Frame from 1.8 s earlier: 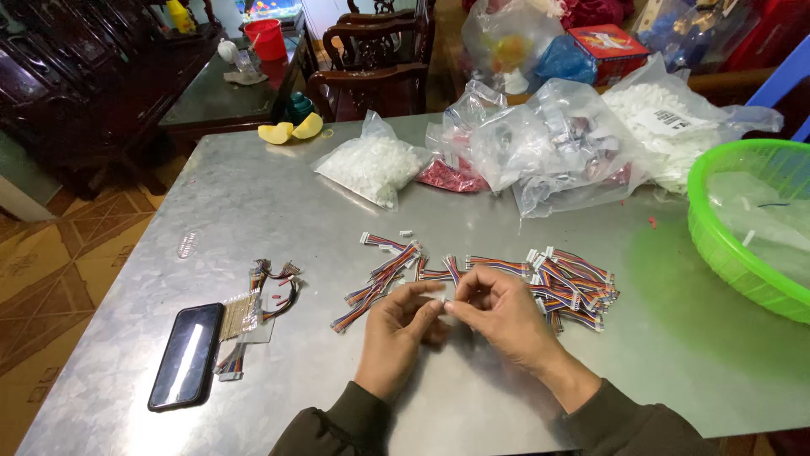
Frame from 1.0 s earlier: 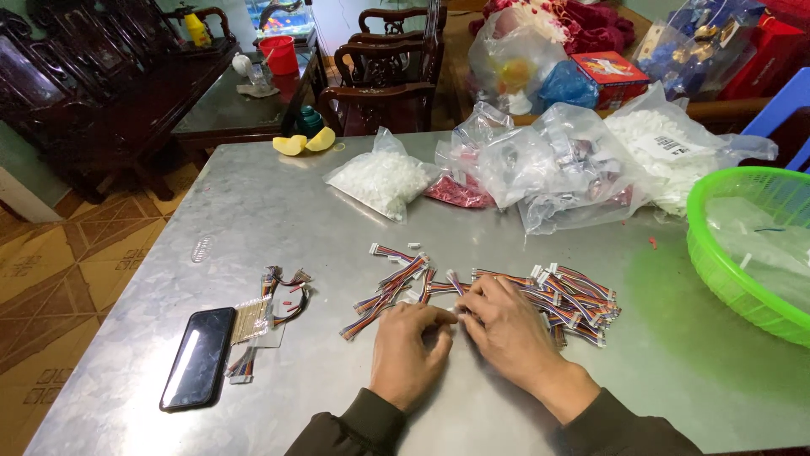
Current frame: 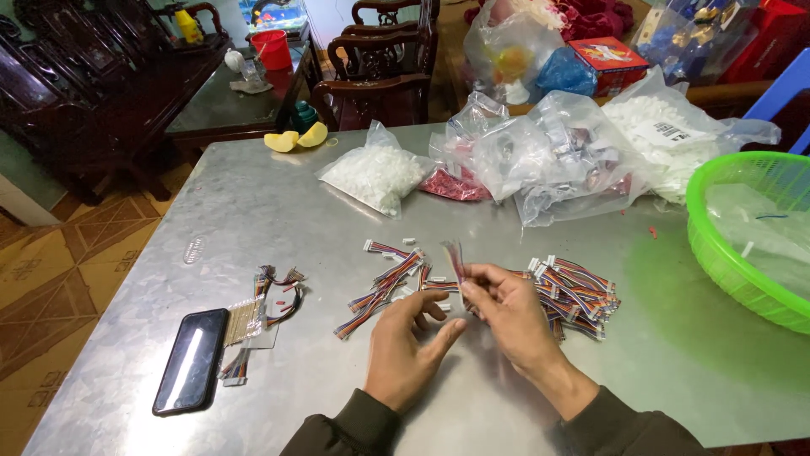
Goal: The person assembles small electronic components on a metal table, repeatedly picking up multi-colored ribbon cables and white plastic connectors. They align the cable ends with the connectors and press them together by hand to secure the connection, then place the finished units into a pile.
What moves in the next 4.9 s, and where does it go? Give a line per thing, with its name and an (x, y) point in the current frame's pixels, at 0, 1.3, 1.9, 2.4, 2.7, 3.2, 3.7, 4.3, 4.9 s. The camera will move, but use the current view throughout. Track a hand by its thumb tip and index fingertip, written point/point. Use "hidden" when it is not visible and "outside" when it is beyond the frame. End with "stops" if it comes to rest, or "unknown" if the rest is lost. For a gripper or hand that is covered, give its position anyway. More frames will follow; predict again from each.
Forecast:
multi-colored ribbon cable: (457, 270) (481, 292) (473, 286) (467, 294) (467, 291) (460, 296) (459, 297) (457, 298) (452, 305)
left hand: (463, 325)/(448, 298) (448, 326)/(451, 315) (437, 316)/(437, 316) (443, 308)/(429, 296) (432, 302)/(429, 295) (426, 299)/(436, 286) (428, 300)/(438, 287) (427, 300)/(435, 291) (428, 301)/(429, 299)
right hand: (462, 286)/(453, 273) (464, 283)/(469, 291) (458, 298)/(461, 296) (446, 302)/(452, 306) (450, 300)/(446, 297) (445, 308)/(445, 305) (445, 309)/(443, 306) (446, 311)/(444, 307) (441, 318)/(441, 321)

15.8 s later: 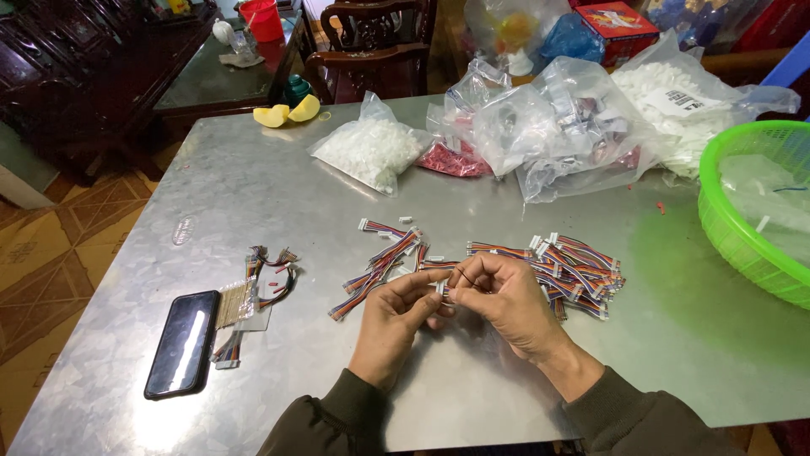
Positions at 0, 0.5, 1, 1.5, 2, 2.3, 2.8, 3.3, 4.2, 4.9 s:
multi-colored ribbon cable: (458, 282) (452, 288) (452, 290) (452, 292) (493, 264) hidden hidden hidden hidden hidden
small white plastic connector: (440, 288) (439, 287) (441, 287) (443, 288) (487, 260) hidden hidden hidden hidden hidden
multi-colored ribbon cable: (439, 263) (439, 263) (439, 263) (439, 263) (439, 263) (433, 270) (432, 274) (513, 259) hidden hidden
multi-colored ribbon cable: hidden hidden hidden hidden (448, 335) (448, 335) (448, 335) (440, 358) (457, 280) (467, 271)
left hand: (442, 295)/(450, 275) (442, 294)/(446, 274) (443, 294)/(451, 274) (441, 295)/(450, 269) (383, 296)/(389, 258) (397, 299)/(405, 264) (401, 298)/(413, 270) (427, 297)/(442, 281) (483, 325)/(454, 317) (443, 290)/(450, 304)
right hand: (447, 292)/(462, 296) (455, 281)/(461, 290) (451, 292)/(463, 297) (447, 292)/(457, 288) (475, 268)/(471, 254) (444, 277)/(431, 262) (437, 280)/(419, 263) (456, 345)/(452, 351) (457, 272)/(460, 276) (449, 275)/(448, 276)

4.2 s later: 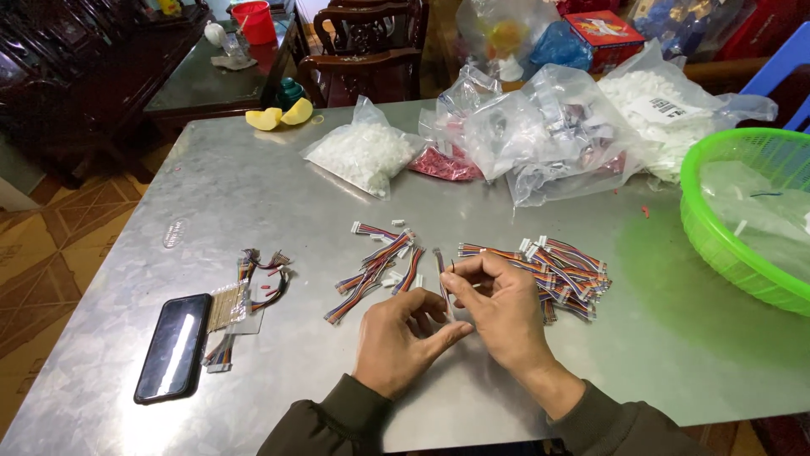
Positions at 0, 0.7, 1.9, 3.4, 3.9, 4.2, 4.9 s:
multi-colored ribbon cable: (444, 284) (454, 275) (455, 285) (446, 274) (457, 283) (474, 273) (468, 280)
left hand: (472, 328)/(443, 320) (433, 294)/(440, 307) (442, 306)/(449, 328) (433, 298)/(443, 323) (440, 304)/(440, 332) (409, 293)/(417, 278) (426, 304)/(421, 301)
right hand: (446, 276)/(450, 279) (438, 279)/(438, 280) (448, 277)/(455, 286) (436, 288)/(443, 299) (441, 281)/(449, 290) (463, 262)/(462, 263) (448, 278)/(455, 282)

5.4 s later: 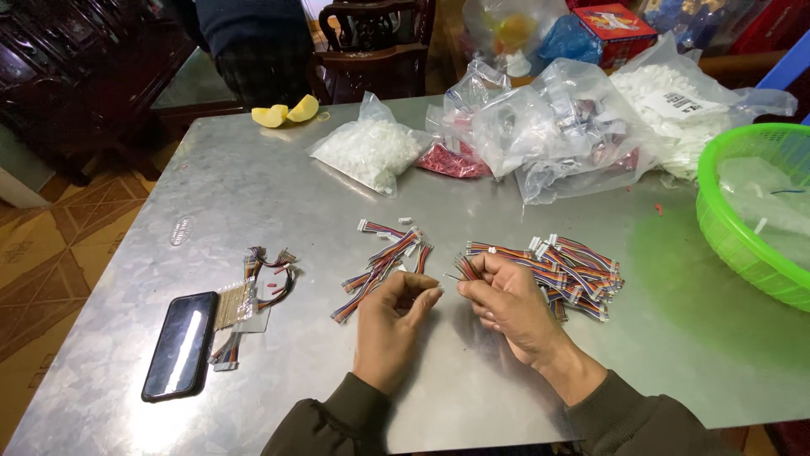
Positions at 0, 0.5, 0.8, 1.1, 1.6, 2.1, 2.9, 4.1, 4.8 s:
multi-colored ribbon cable: (468, 272) (472, 274) (470, 276) (468, 279) (467, 284) (454, 280) (464, 280) (452, 287) (462, 282)
left hand: (437, 293)/(435, 291) (437, 293)/(434, 283) (431, 288)/(432, 279) (428, 287)/(436, 269) (429, 289)/(435, 280) (427, 291)/(438, 280) (437, 296)/(440, 276) (438, 289)/(441, 289) (442, 299)/(443, 278)
right hand: (458, 287)/(466, 285) (454, 291)/(463, 289) (450, 290)/(457, 292) (447, 292)/(451, 295) (443, 298)/(447, 300) (446, 289)/(449, 299) (447, 296)/(458, 295) (444, 298)/(450, 301) (449, 298)/(458, 296)

